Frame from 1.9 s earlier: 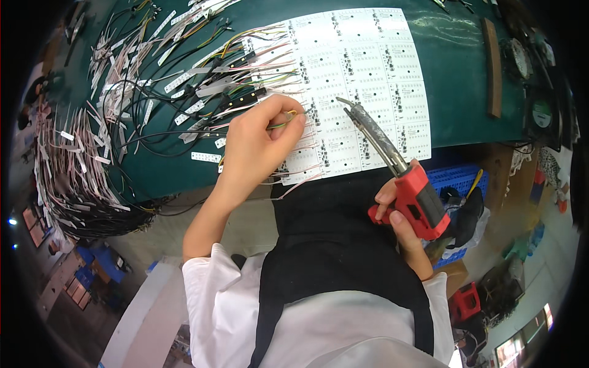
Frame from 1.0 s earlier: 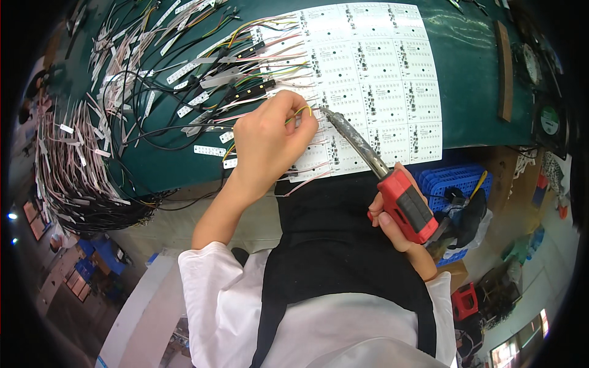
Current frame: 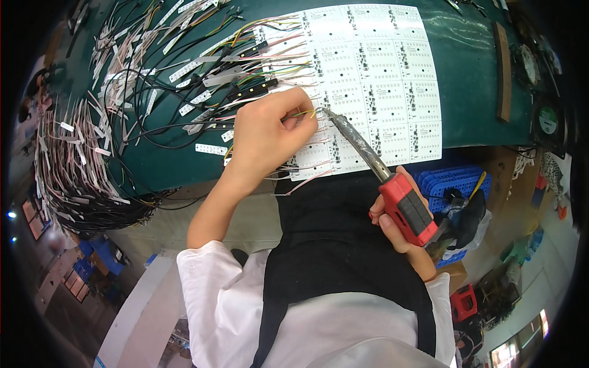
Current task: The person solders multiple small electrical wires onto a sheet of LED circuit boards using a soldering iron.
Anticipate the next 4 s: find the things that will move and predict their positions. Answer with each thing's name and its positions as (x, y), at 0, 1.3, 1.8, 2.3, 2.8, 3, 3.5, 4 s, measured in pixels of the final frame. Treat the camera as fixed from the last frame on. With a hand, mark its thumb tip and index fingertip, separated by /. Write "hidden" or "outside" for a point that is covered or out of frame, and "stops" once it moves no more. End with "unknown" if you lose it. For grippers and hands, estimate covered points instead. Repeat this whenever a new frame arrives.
red soldering gun: (396, 190) (401, 188) (395, 184) (414, 184) (437, 175) (441, 176) (450, 178) (435, 193)
black cable with yellow and green leads: hidden hidden hidden hidden (120, 2) outside (42, 104) (251, 146)
left hand: (309, 120)/(304, 115) (309, 107)/(302, 107) (304, 111)/(295, 106) (308, 111)/(297, 106) outside (142, 1)/outside unknown
right hand: (383, 214)/(390, 169) (384, 210)/(395, 164) (382, 209)/(390, 163) (390, 209)/(404, 163) (418, 201)/(426, 158) (420, 203)/(435, 155) (428, 197)/(430, 163) (413, 217)/(443, 161)

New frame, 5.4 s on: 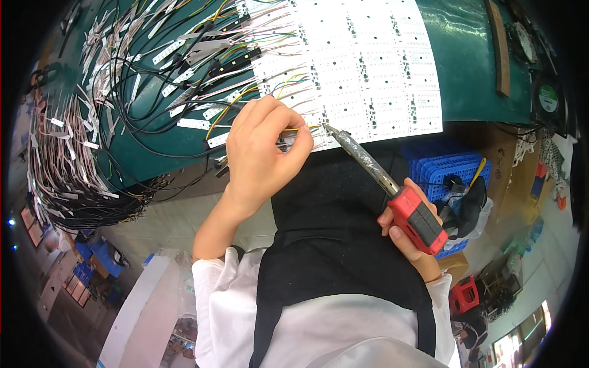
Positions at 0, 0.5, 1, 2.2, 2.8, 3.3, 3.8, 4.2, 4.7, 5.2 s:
red soldering gun: (406, 203) (402, 201) (409, 201) (406, 200) (400, 201) (484, 142) (510, 74) (510, 71) (509, 68) (508, 62)
black cable with yellow and green leads: (225, 150) (224, 149) (224, 149) (222, 148) (222, 148) (212, 153) hidden hidden hidden hidden
left hand: (299, 127)/(294, 128) (297, 127)/(292, 127) (297, 125)/(293, 127) (301, 125)/(295, 127) (301, 125)/(297, 126) (313, 122)/(304, 122) (309, 127)/(303, 119) unknown
right hand: (393, 227)/(399, 179) (389, 223)/(395, 176) (394, 223)/(404, 173) (393, 226)/(401, 176) (390, 223)/(396, 177) (473, 172)/(466, 129) (506, 91)/(503, 73) (502, 88)/(498, 64) (504, 83)/(499, 54) (515, 74)/(506, 50)

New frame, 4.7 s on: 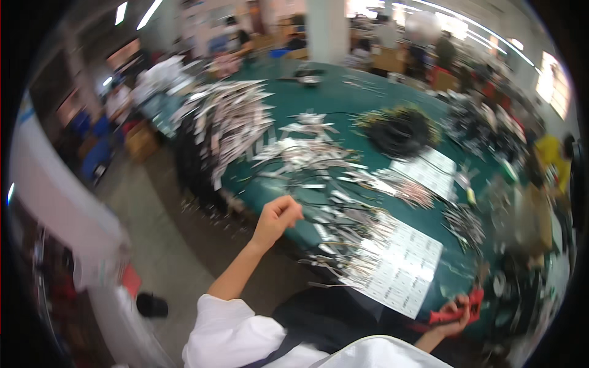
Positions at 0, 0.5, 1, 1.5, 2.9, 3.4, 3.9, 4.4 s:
left hand: (297, 205)/(300, 215) (273, 226)/(271, 237) (278, 229)/(278, 241) (280, 229)/(280, 240) (288, 228)/(285, 240) (273, 195)/(273, 192) (308, 199)/(304, 211) (312, 198)/(309, 211)
right hand: (467, 308)/(472, 292) (478, 304)/(479, 291) (480, 299)/(479, 298) (478, 301)/(480, 293) (467, 310)/(474, 294) (459, 307)/(460, 296) (465, 312)/(468, 298) (467, 310)/(472, 295)

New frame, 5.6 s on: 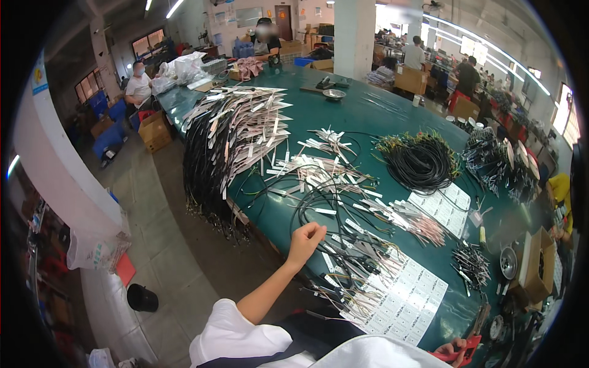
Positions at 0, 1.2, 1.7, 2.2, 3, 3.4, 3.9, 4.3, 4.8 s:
right hand: (471, 350)/(475, 340) (457, 348)/(463, 337) stops

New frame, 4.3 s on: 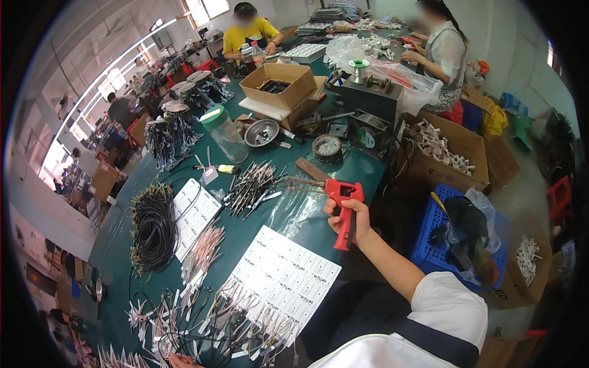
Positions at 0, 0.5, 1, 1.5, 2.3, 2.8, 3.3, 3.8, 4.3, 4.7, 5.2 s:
red soldering gun: (338, 190) (338, 189) (338, 189) (339, 189) (346, 175) (343, 183) (336, 189) (332, 187) (337, 187) (339, 186) (345, 184)
white LED circuit board sheet: (280, 282) (280, 282) (280, 282) (280, 282) (280, 282) (280, 282) (278, 283) (281, 295) (291, 299) stops
bunch of black cables with colored leads: hidden hidden hidden hidden (196, 321) (196, 321) (196, 321) (196, 321) (196, 321) (207, 311) (200, 330)
left hand: (171, 353)/(179, 355) (170, 353)/(179, 355) (170, 354)/(179, 356) (167, 354)/(176, 355) (175, 351)/(185, 353) (174, 347)/(184, 349) (256, 294)/(246, 273) (234, 302)/(229, 286) (245, 319)/(240, 301) (212, 303)/(202, 297) (188, 331)/(165, 325)
right hand: (344, 201)/(331, 194) (345, 201)/(331, 194) (345, 201)/(330, 193) (345, 201)/(330, 194) (352, 186)/(337, 174) (354, 194)/(335, 180) (347, 201)/(324, 187) (343, 198)/(321, 186) (346, 200)/(326, 184) (347, 199)/(328, 184) (348, 196)/(331, 183)

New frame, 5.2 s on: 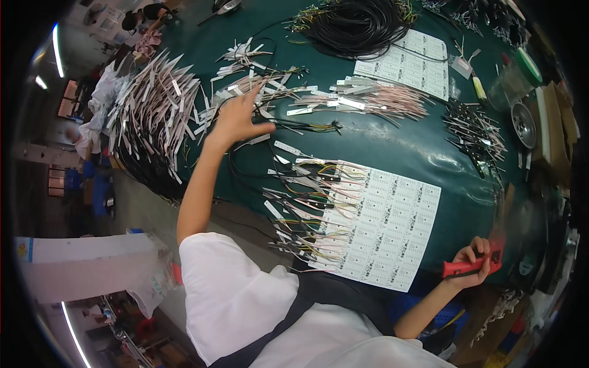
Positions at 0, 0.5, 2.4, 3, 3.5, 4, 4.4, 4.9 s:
red soldering gun: (495, 251) (496, 248) (496, 243) (496, 248) (498, 250) (499, 240) (496, 243) (469, 258)
bunch of black cables with colored leads: (281, 124) (224, 77) hidden hidden hidden hidden hidden hidden
black cable with yellow and green leads: hidden hidden hidden (275, 24) (271, 15) (145, 80) (295, 80) (332, 104)
left hand: (273, 119)/(259, 90) (212, 101)/(208, 85) outside (273, 26)/(269, 25) (267, 17)/(267, 14) unknown
right hand: (486, 260)/(494, 229) (486, 260)/(494, 229) (486, 255)/(493, 227) (486, 259)/(493, 233) (490, 265)/(496, 248) (498, 252)/(497, 242) (484, 252)/(491, 226) (460, 277)/(466, 239)

